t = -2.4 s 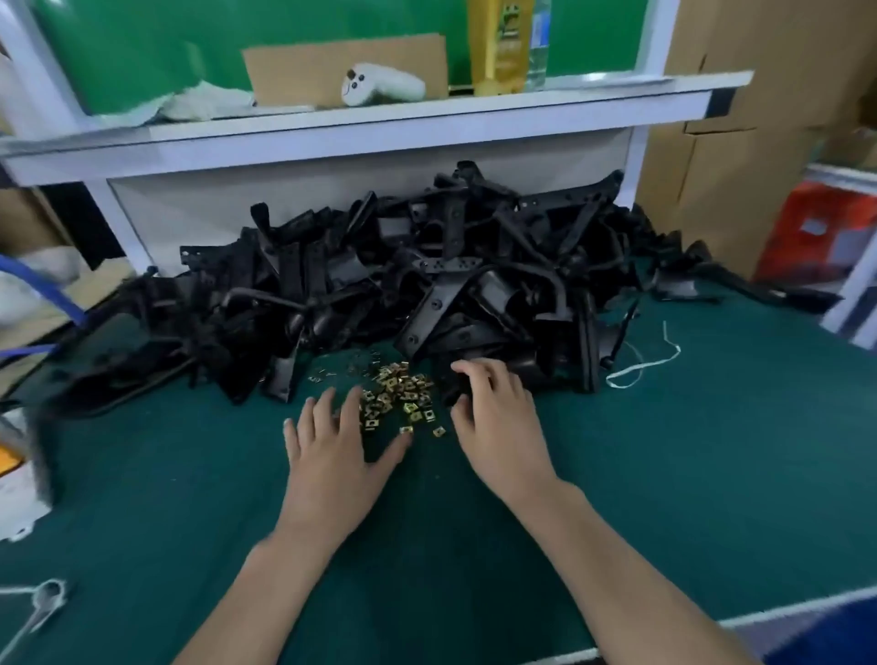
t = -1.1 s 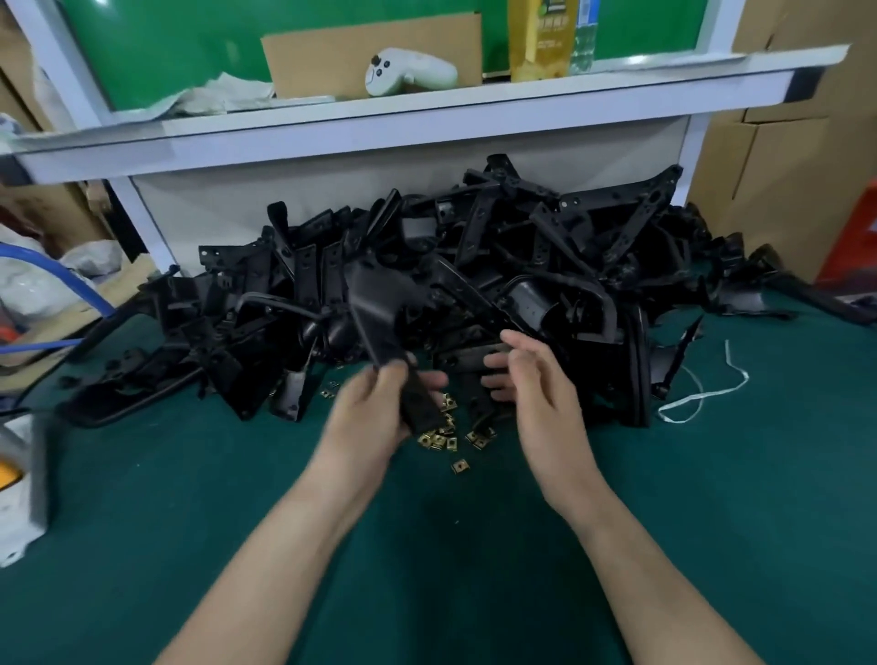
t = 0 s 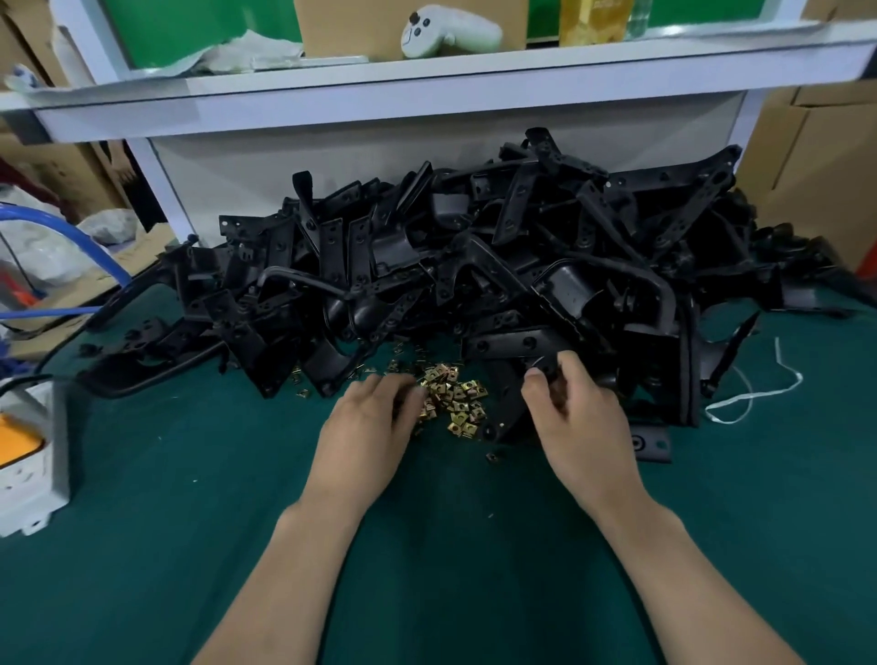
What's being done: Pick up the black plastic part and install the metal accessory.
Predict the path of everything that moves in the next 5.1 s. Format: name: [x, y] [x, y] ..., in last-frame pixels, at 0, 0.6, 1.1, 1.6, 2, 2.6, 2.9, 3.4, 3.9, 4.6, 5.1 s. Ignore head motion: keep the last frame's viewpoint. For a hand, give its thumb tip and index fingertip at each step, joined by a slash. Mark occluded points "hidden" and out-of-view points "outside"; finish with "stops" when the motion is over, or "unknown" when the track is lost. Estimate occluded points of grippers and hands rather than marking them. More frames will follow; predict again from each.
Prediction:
black angled plastic bracket: [537, 398] [537, 399] [512, 441] [508, 444] [510, 446] [515, 440] [515, 440] [517, 437] [521, 435] [521, 436] [516, 447]
small brass clip nut: hidden [400, 431] [465, 391] [454, 379] [454, 382] [433, 380] [436, 374] [440, 377] [442, 379] [439, 388] [495, 424]
left hand: [419, 390]/[413, 383] [414, 441]/[415, 425] [461, 390]/[468, 385] [437, 383]/[457, 365] [446, 387]/[463, 364] [419, 382]/[438, 370] [422, 379]/[443, 376] [432, 383]/[446, 372] [432, 382]/[449, 379] [437, 383]/[457, 393] [495, 414]/[504, 438]
right hand: [526, 373]/[551, 400] [530, 372]/[549, 399] [476, 402]/[465, 384] [482, 394]/[473, 385] [484, 393]/[476, 381] [498, 383]/[491, 355] [513, 374]/[494, 357] [535, 362]/[505, 352] [536, 360]/[507, 351] [536, 361]/[506, 358] [530, 365]/[495, 368]

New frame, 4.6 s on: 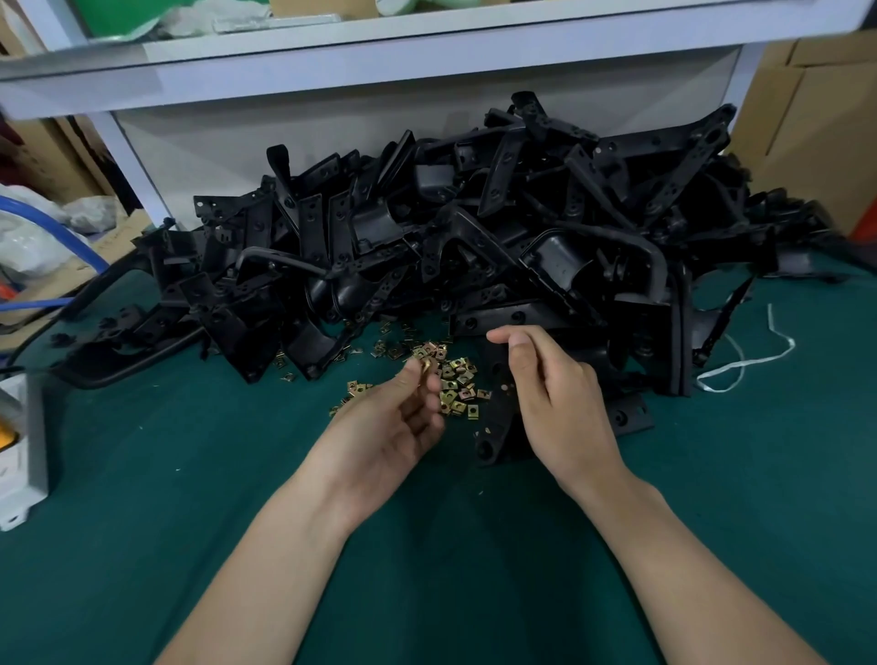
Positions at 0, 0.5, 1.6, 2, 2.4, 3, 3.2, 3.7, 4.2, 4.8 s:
black angled plastic bracket: [508, 411] [503, 423] [505, 421] [504, 435] [506, 422] [506, 437] [508, 436] [520, 409] [520, 412] [519, 424]
small brass clip nut: [425, 366] [482, 400] [486, 404] [484, 419] [487, 405] [495, 419] [497, 418] [516, 393] [515, 393] [506, 402]
left hand: [422, 361]/[443, 370] [482, 390]/[492, 414] [483, 392]/[491, 416] [485, 406]/[488, 430] [476, 396]/[501, 411] [487, 409]/[507, 426] [487, 409]/[508, 429] [430, 405]/[406, 369] [397, 370]/[391, 376] [422, 356]/[438, 342]
right hand: [523, 334]/[493, 333] [518, 339]/[482, 344] [518, 341]/[482, 347] [502, 347]/[468, 359] [519, 336]/[481, 341] [513, 342]/[476, 337] [518, 342]/[476, 336] [549, 326]/[511, 332] [547, 326]/[509, 336] [528, 332]/[492, 340]

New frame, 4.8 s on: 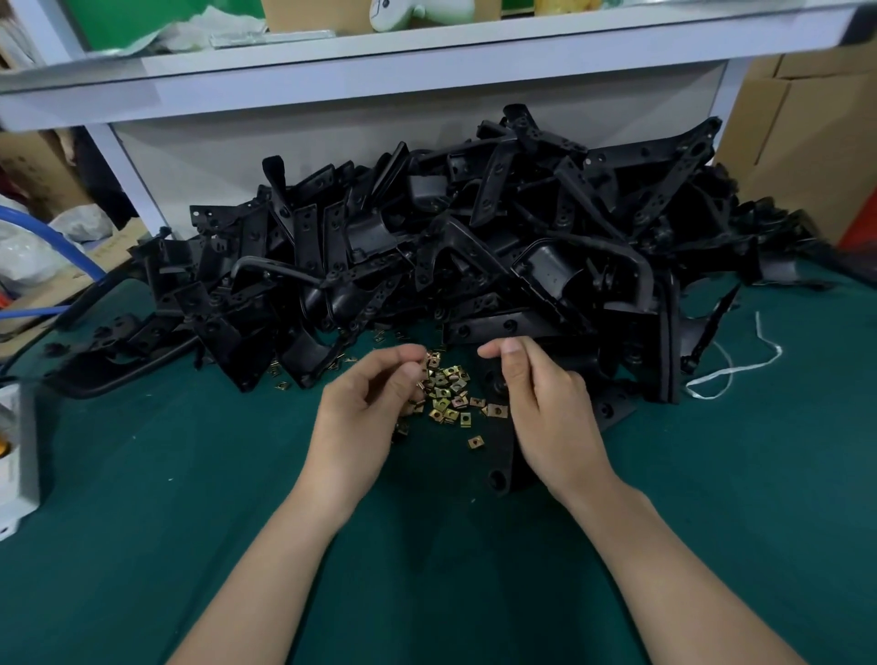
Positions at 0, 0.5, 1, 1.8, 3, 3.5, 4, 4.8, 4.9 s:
black angled plastic bracket: [510, 432] [491, 453] [491, 460] [494, 466] [499, 458] [503, 445] [516, 418] [525, 407] [526, 407]
small brass clip nut: [497, 410] [478, 438] [476, 443] [476, 451] [482, 441] [489, 425] [510, 398] [526, 389] [530, 389]
small brass clip nut: [423, 366] [440, 373] [447, 377] [448, 379] [449, 379] [426, 363] [428, 360] [496, 419] [500, 419]
left hand: [414, 365]/[430, 351] [427, 373]/[449, 350] [430, 366]/[451, 399] [434, 378]/[452, 375] [441, 382]/[431, 337] [416, 362]/[427, 350] [418, 371]/[432, 355] [486, 418]/[502, 405] [491, 415]/[504, 404]
right hand: [518, 341]/[483, 349] [472, 367]/[451, 363] [458, 376]/[454, 389] [454, 382]/[438, 390] [460, 374]/[444, 370] [481, 357]/[460, 365] [530, 335]/[504, 368] [560, 332]/[534, 358] [566, 333]/[539, 357]

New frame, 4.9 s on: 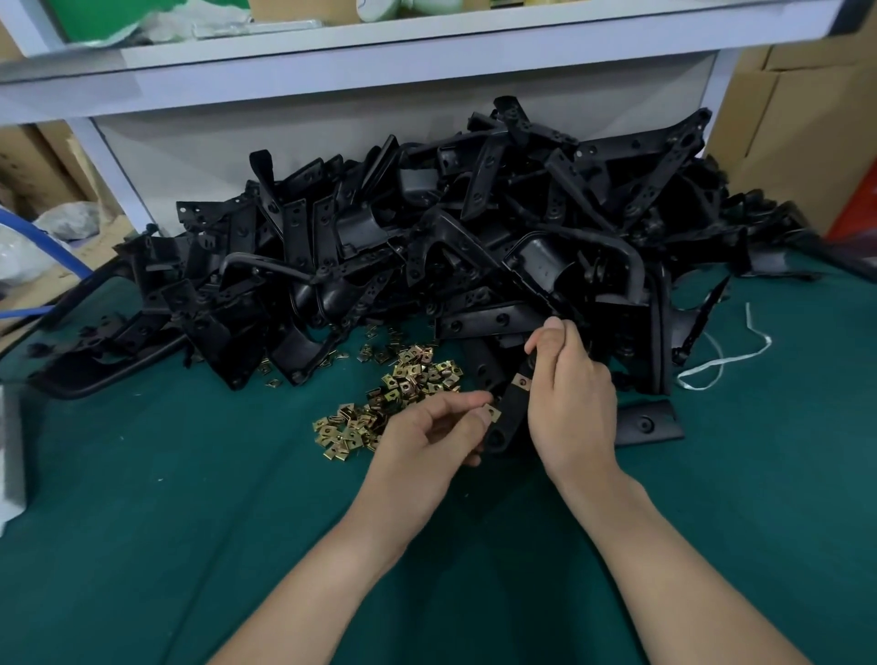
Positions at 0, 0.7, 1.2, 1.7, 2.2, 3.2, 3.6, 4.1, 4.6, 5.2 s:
black angled plastic bracket: [518, 400] [515, 397] [515, 398] [511, 397] [500, 376] [477, 379] [479, 381] [471, 417] [597, 357] [586, 376]
small brass clip nut: [522, 383] [522, 376] [522, 377] [518, 376] [500, 352] [481, 357] [478, 354] [458, 389] [581, 298] [565, 315]
small brass clip nut: [492, 413] [488, 403] [495, 410] [491, 409] [462, 375] [442, 380] [450, 387] [442, 436] [639, 296] [615, 316]
left hand: [484, 409]/[497, 398] [518, 423]/[493, 403] [511, 426]/[492, 411] [508, 425]/[483, 407] [478, 395]/[463, 370] [456, 398]/[447, 372] [468, 394]/[448, 387] [436, 361]/[455, 382] stops
right hand: [558, 326]/[531, 350] [564, 325]/[537, 348] [563, 326]/[536, 348] [562, 325]/[533, 347] [538, 316]/[505, 313] [498, 378]/[466, 351] [497, 351]/[489, 305] [478, 366]/[456, 328] [557, 319]/[516, 289] [545, 334]/[506, 308]

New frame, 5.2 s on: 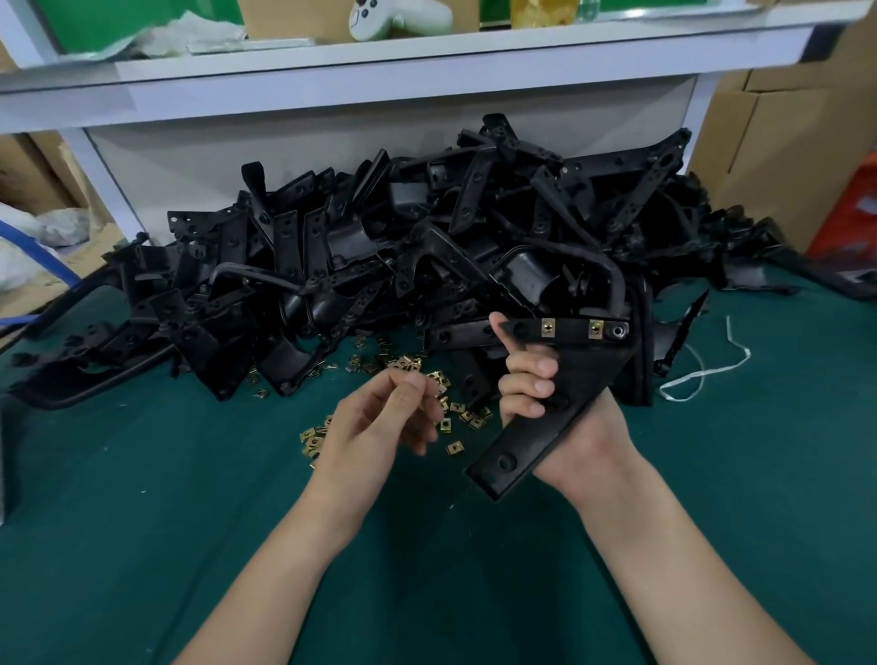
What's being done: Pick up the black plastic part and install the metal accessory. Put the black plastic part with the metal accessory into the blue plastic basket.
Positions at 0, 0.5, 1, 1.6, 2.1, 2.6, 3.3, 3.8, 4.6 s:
black angled plastic bracket: [569, 388] [467, 405] [494, 395] outside hidden hidden hidden hidden hidden
black angled plastic bracket: [466, 336] [466, 336] [466, 336] [466, 336] [466, 336] [466, 336] [466, 336] [484, 337] [504, 338]
small brass clip nut: [548, 328] [459, 371] [490, 368] hidden hidden hidden hidden hidden hidden
small brass clip nut: [596, 329] [437, 411] [457, 398] hidden hidden hidden hidden hidden hidden
left hand: [417, 376]/[442, 397] [427, 377]/[457, 387] [461, 413]/[467, 388] outside outside [444, 460]/[384, 406] [417, 407]/[402, 376] [408, 400]/[400, 396] [378, 367]/[383, 361]
right hand: [529, 346]/[491, 320] [482, 359]/[466, 316] [515, 355]/[514, 328] outside outside [510, 430]/[533, 369] [533, 356]/[543, 322] [532, 353]/[536, 331] [555, 338]/[550, 327]

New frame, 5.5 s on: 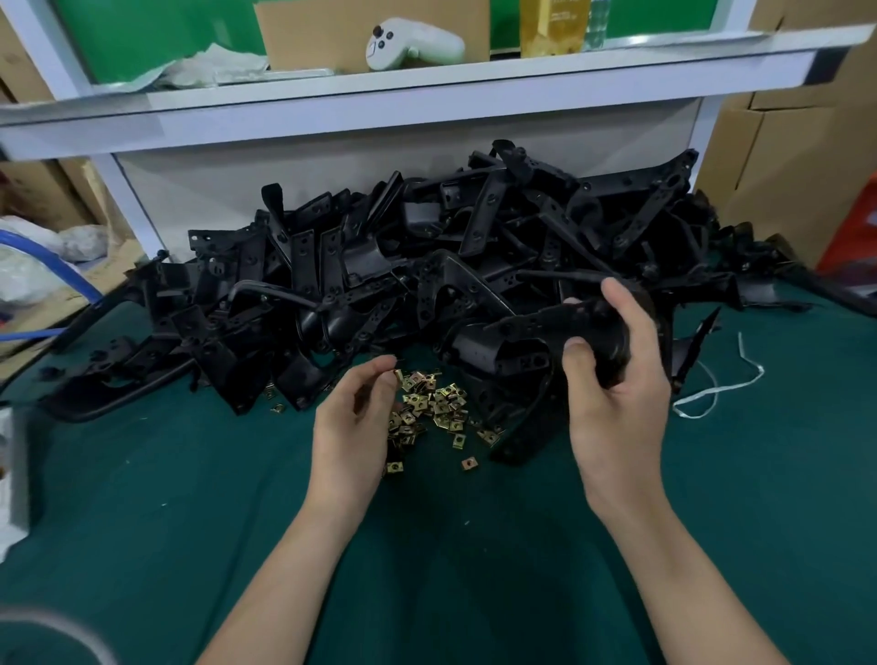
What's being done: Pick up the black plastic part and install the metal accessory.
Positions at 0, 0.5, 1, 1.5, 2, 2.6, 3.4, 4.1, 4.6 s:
black angled plastic bracket: [555, 343] [535, 477] [535, 487] [545, 482] [537, 487] [508, 469] [467, 451] [462, 431] [462, 443]
small brass clip nut: [396, 372] [447, 386] [448, 393] [406, 375] [429, 378] [438, 390] [444, 391] [411, 384] [410, 376]
left hand: [385, 372]/[395, 358] [436, 386]/[447, 372] [430, 387]/[440, 380] [399, 379]/[407, 362] [432, 382]/[441, 364] [426, 388]/[437, 379] [439, 402]/[448, 400] [400, 381]/[414, 364] [388, 368]/[412, 374]
right hand: [575, 339]/[606, 279] [469, 376]/[449, 387] [468, 391]/[457, 398] [489, 390]/[476, 389] [472, 410]/[430, 402] [456, 411]/[416, 427] [471, 412]/[483, 439] [462, 443]/[469, 442] [433, 483]/[441, 434]

